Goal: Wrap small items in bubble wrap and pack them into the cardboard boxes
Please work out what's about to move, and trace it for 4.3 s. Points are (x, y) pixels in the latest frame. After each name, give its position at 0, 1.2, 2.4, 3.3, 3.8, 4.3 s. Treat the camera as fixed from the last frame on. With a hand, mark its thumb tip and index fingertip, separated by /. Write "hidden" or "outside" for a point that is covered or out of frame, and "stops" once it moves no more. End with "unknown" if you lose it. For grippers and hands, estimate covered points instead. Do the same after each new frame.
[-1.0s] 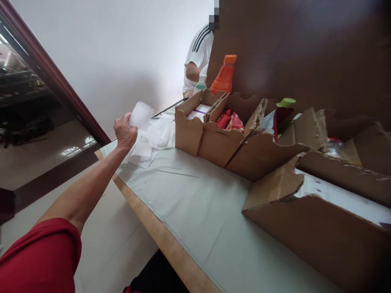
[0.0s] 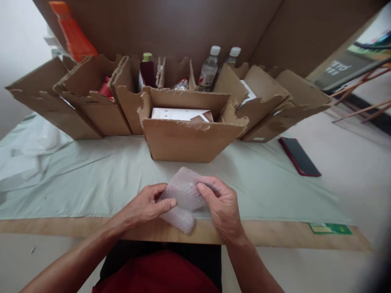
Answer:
bubble wrap strip: (182, 198) (130, 185) (127, 191) (124, 179) (129, 178) (129, 175)
left hand: (180, 201)/(180, 201) (124, 191)/(126, 176) (96, 254)/(112, 238) (113, 228)/(122, 216) (114, 219)/(122, 209) (117, 208)/(121, 197)
right hand: (197, 184)/(194, 182) (150, 176)/(141, 173) (144, 248)/(135, 226) (137, 203)/(139, 189) (136, 210)/(129, 210) (138, 207)/(132, 203)

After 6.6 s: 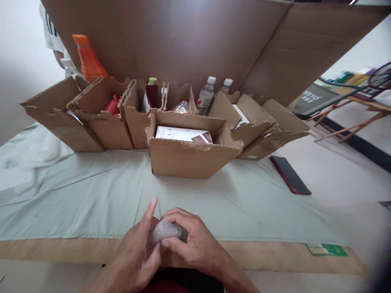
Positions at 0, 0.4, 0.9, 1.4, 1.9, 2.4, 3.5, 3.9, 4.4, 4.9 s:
bubble wrap strip: (165, 232) (270, 151) (218, 137) (219, 140) (241, 167) (233, 183) (244, 180) (224, 153) hidden hidden
cardboard box with white carton: (189, 146) (189, 146) (189, 146) (189, 146) (194, 171) (187, 183) (230, 159) (220, 144) (211, 125) (212, 116)
left hand: (158, 239)/(154, 198) (160, 183)/(158, 169) (160, 190)/(165, 185) (149, 178)/(151, 170) (153, 204)/(147, 178) (143, 211)/(138, 186) (203, 208)/(202, 174) (198, 203)/(195, 171) (195, 202)/(197, 176) (196, 205)/(202, 186)
right hand: (166, 242)/(161, 229) (273, 147)/(275, 136) (223, 135)/(227, 139) (257, 153)/(256, 143) (213, 192)/(228, 161) (212, 206)/(224, 174) (230, 194)/(234, 190) (217, 170)/(225, 174) (200, 166)/(200, 154) (192, 143)/(193, 126)

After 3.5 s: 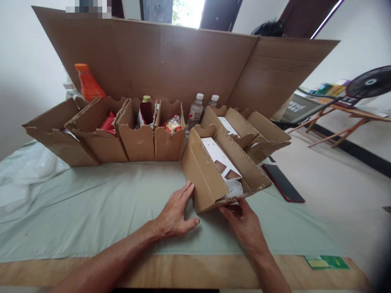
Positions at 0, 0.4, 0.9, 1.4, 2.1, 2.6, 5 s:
bubble wrap strip: (233, 190) (214, 163) hidden hidden hidden hidden hidden
cardboard box with white carton: (220, 169) (210, 155) (202, 137) (196, 117) stops
cardboard box with snack bag: (169, 132) (169, 132) (169, 132) (169, 132) (191, 180) (206, 189) (203, 158)
left hand: (195, 220)/(193, 184) (191, 215)/(188, 182) (187, 214)/(190, 187) (189, 217)/(195, 197) (140, 208)/(122, 186) (168, 209)/(158, 184) outside
right hand: (220, 204)/(225, 200) (208, 180)/(216, 184) (192, 177)/(192, 164) (182, 155)/(182, 139) (222, 210)/(218, 210) (228, 230)/(230, 222) unknown

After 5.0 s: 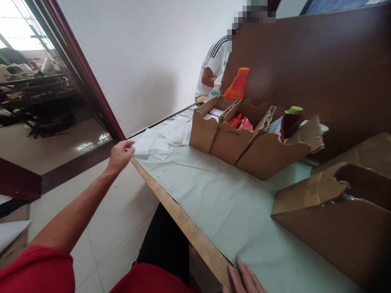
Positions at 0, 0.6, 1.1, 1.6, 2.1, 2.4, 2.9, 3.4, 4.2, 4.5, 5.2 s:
bubble wrap strip: (144, 146) (139, 148) (189, 171) (228, 220) (238, 234) (252, 240) (255, 244) (267, 249) (236, 252) (228, 236) (240, 226)
left hand: (136, 149)/(137, 144) (132, 139)/(131, 143) (204, 206)/(208, 208) (216, 237)/(214, 232) (237, 211)/(226, 207) (214, 209)/(207, 200) (252, 262)/(281, 250) (233, 238)/(256, 227) (246, 179)/(255, 173) (223, 176)/(230, 166) (198, 252)/(228, 243)

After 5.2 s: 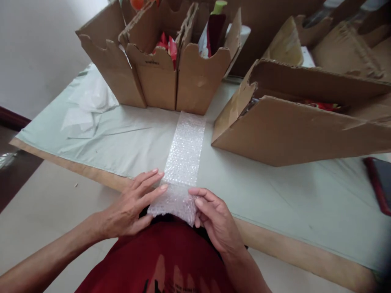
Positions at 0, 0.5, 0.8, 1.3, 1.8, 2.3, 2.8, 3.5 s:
bubble wrap strip: (182, 167) (187, 155) (188, 153) (187, 163) (188, 167) (187, 171) (189, 170) (212, 202)
left hand: (152, 207)/(169, 189) (169, 172)/(171, 151) (168, 172)/(172, 153) (166, 184)/(172, 173) (167, 193)/(177, 185) (172, 189)/(179, 178) (172, 176)/(167, 158) (205, 209)/(212, 173)
right hand: (195, 197)/(188, 194) (199, 201)/(195, 195) (189, 195)/(182, 182) (191, 187)/(186, 179) (188, 193)/(181, 186) (192, 190)/(186, 181) (196, 182)/(194, 172) (217, 212)/(216, 198)

